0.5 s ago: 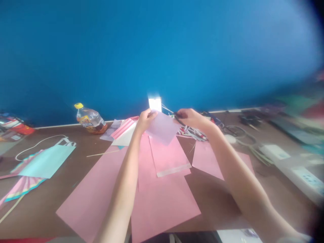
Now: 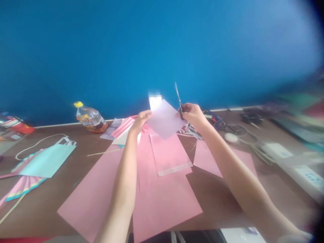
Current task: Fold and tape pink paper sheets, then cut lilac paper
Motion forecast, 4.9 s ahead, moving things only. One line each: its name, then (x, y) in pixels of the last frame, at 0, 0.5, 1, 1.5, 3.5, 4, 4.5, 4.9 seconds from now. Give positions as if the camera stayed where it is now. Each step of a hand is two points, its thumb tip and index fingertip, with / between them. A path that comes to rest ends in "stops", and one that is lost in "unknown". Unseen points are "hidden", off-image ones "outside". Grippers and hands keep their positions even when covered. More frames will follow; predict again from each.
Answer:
lilac paper sheet: (165, 119) (166, 113) (161, 113) (158, 115) (152, 111) stops
black-handled scissors: (180, 104) (185, 101) (175, 110) (173, 117) (168, 121) stops
left hand: (153, 113)/(155, 114) (161, 115)/(161, 113) (156, 114)/(156, 114) (156, 119)/(154, 119) (149, 117)/(148, 116) unknown
right hand: (177, 115)/(179, 112) (179, 110)/(183, 107) (175, 118)/(176, 116) (170, 122)/(172, 123) (168, 127)/(174, 129) stops

